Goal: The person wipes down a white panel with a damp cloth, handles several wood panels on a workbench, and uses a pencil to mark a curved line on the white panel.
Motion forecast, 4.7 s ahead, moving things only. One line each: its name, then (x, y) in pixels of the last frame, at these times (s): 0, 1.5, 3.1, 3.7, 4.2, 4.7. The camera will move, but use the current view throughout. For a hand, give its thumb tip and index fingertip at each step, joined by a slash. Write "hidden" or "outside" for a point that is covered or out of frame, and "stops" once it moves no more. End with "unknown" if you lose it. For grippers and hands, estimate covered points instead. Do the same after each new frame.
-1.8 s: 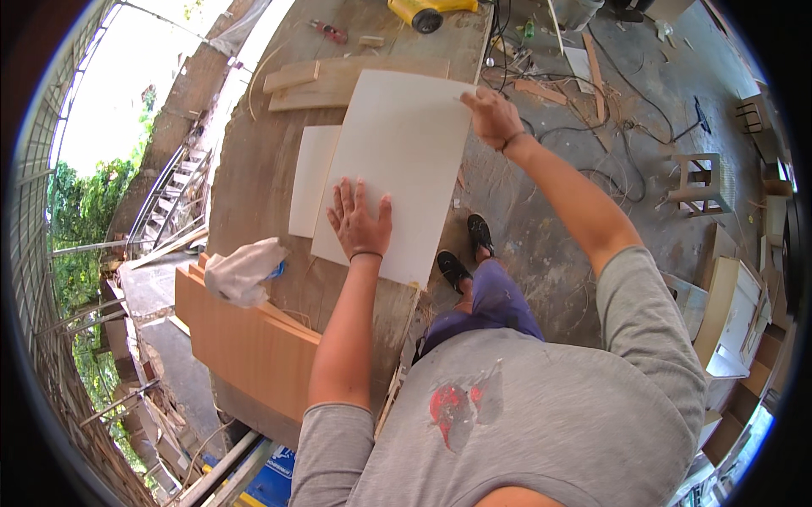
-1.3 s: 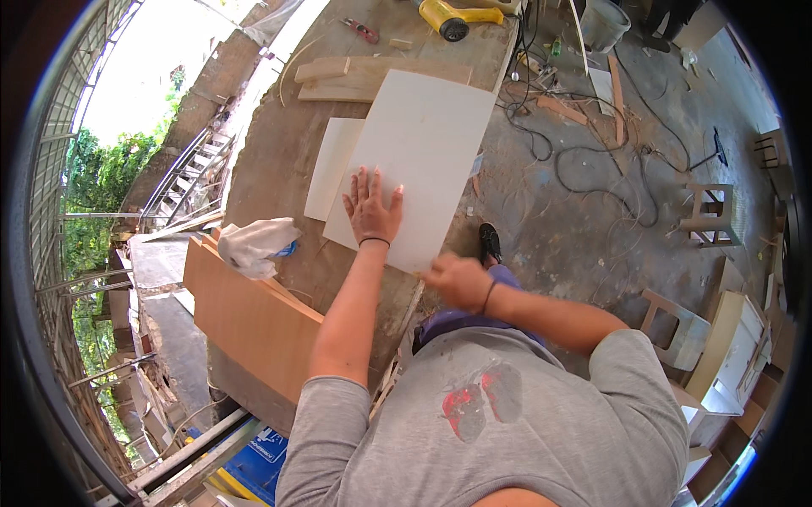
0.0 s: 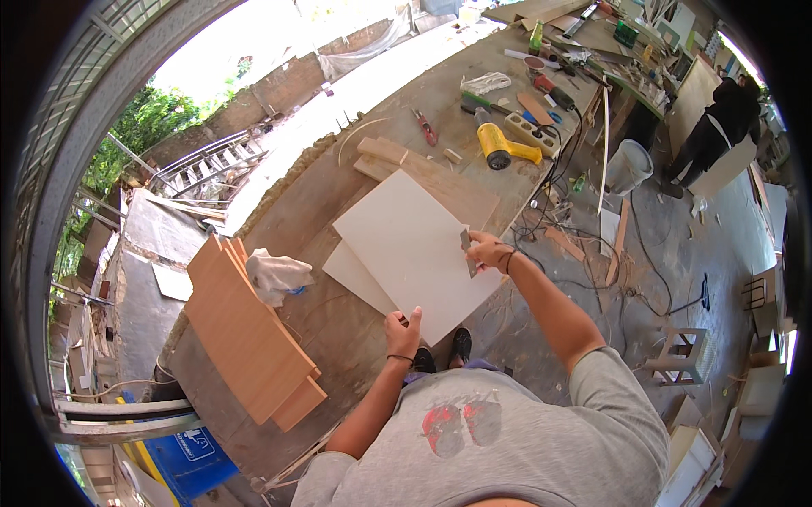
small metal scraper blade: (468, 251) (491, 309) (485, 276) hidden hidden (492, 271)
left hand: (414, 308)/(401, 316) (446, 261)/(438, 239) stops
right hand: (466, 255)/(462, 246) (495, 308)/(497, 303) (501, 278)/(495, 272) (531, 254)/(528, 251) (526, 254)/(523, 253) (504, 275)/(504, 271)

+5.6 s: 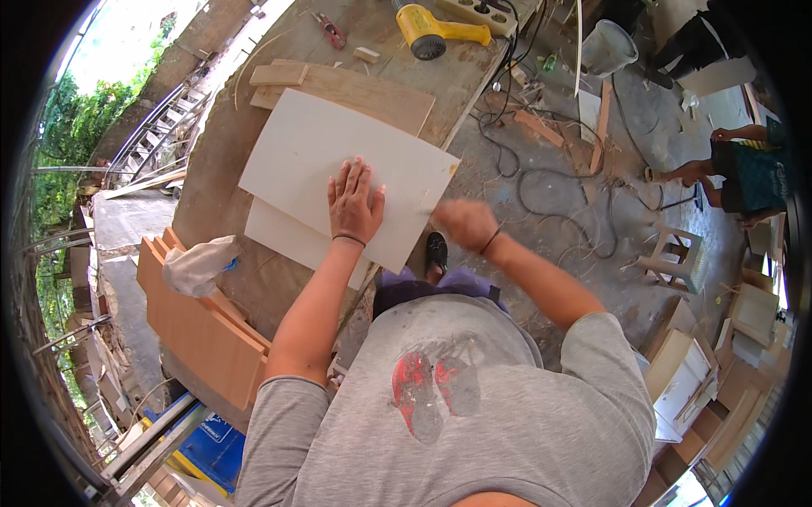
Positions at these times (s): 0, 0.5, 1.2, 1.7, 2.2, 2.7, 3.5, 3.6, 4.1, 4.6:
small metal scraper blade: (429, 213) hidden hidden (436, 193) (412, 234) (428, 213) (499, 206) (499, 210) (475, 202) (446, 192)
left hand: (378, 190)/(367, 166) (376, 192)/(365, 170) (377, 191)/(367, 168) (373, 188)/(362, 165) (377, 188)/(366, 165) (378, 184)/(367, 163) (394, 185)/(374, 162) stops
right hand: (441, 217)/(440, 214) (456, 192)/(450, 188) (475, 167)/(475, 163) (450, 199)/(448, 197) (433, 233)/(428, 229) (443, 219)/(437, 214) (502, 192)/(496, 188) (496, 197)/(493, 192) (471, 167)/(464, 152) (454, 208)/(443, 195)

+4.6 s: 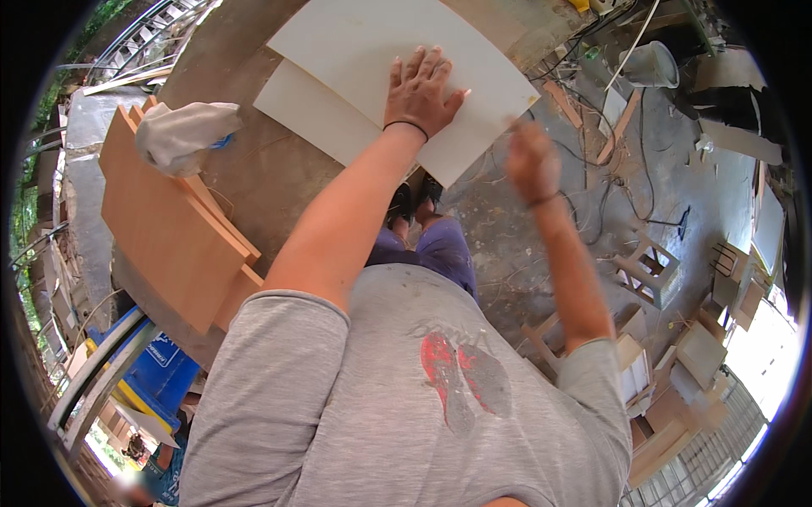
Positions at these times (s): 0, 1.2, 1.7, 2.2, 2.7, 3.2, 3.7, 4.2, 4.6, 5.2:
right hand: (515, 140)/(508, 123) (531, 116)/(523, 101) (538, 112)/(527, 95) (526, 127)/(516, 108) (522, 129)/(520, 117) (459, 199)/(450, 184) (413, 254)/(401, 243) (499, 143)/(495, 128) (521, 127)/(522, 112) (407, 238)/(393, 223)

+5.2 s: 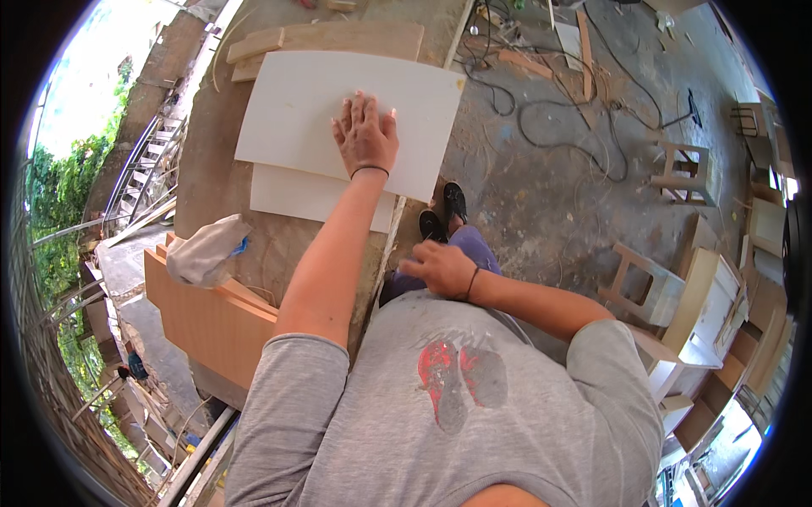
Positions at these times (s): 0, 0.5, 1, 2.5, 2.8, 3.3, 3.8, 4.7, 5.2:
large white panel: (351, 119) (349, 117) (347, 114) (360, 106) (365, 134) (367, 144) (368, 139) hidden hidden
small metal scraper blade: hidden hidden hidden (469, 82) (420, 48) (421, 47) (500, 78) (445, 105) (451, 90)
right hand: (425, 261)/(407, 253) (433, 255)/(414, 246) (444, 257)/(422, 247) (458, 86)/(449, 70) (415, 53)/(402, 44) (414, 53)/(410, 40) (503, 75)/(502, 68) (463, 109)/(457, 108) (470, 97)/(462, 94)

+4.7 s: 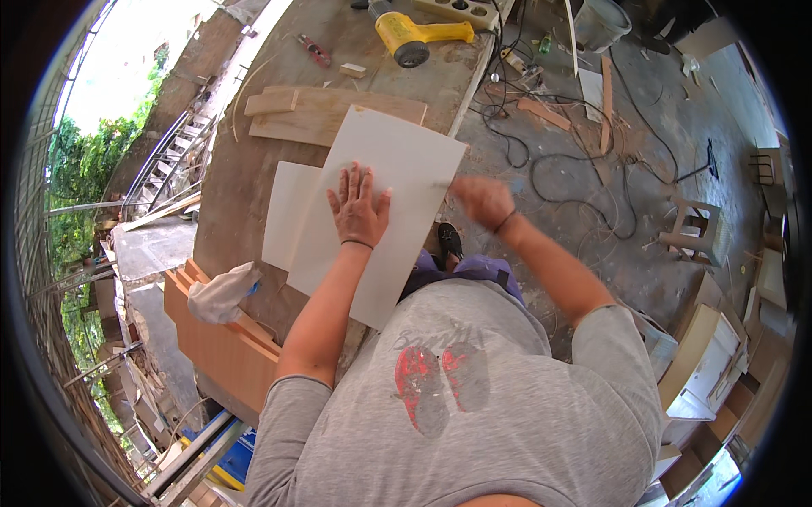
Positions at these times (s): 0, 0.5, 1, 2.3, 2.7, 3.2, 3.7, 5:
small metal scraper blade: (444, 185) (452, 169) (457, 154) (445, 179) hidden hidden hidden (506, 133)
right hand: (460, 191)/(455, 188) (469, 178)/(462, 174) (474, 164)/(471, 158) (466, 185)/(463, 185) (478, 172)/(474, 169) (483, 149)/(483, 146) (476, 147)/(480, 151) (506, 137)/(508, 138)

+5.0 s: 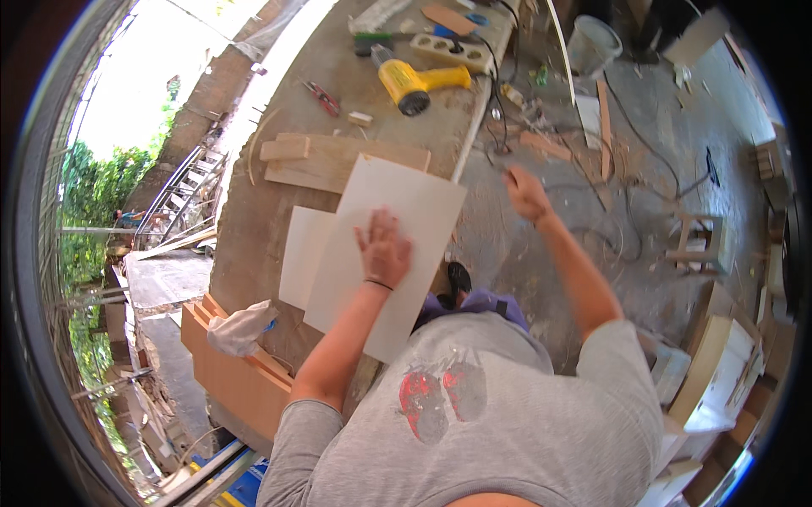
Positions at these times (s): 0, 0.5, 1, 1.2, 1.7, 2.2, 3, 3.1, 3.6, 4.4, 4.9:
large white panel: (386, 251) (377, 233) (381, 246) (387, 247) (387, 250) (385, 250) (391, 253) (387, 251) (388, 253) (387, 253) hidden
small metal scraper blade: (506, 174) (547, 218) (499, 188) (470, 164) hidden hidden hidden hidden hidden hidden hidden
left hand: (415, 242)/(396, 214) (463, 218)/(467, 194) (374, 291)/(359, 266) (382, 291)/(364, 267) (390, 282)/(372, 259) stops
right hand: (506, 177)/(509, 178) (550, 211)/(545, 200) (499, 200)/(502, 201) (480, 175)/(475, 164) (467, 217)/(458, 209) (444, 285)/(437, 277) (409, 385)/(398, 380) (416, 367)/(408, 358) (472, 190)/(458, 179) (461, 244)/(449, 237) (458, 251)/(445, 240)

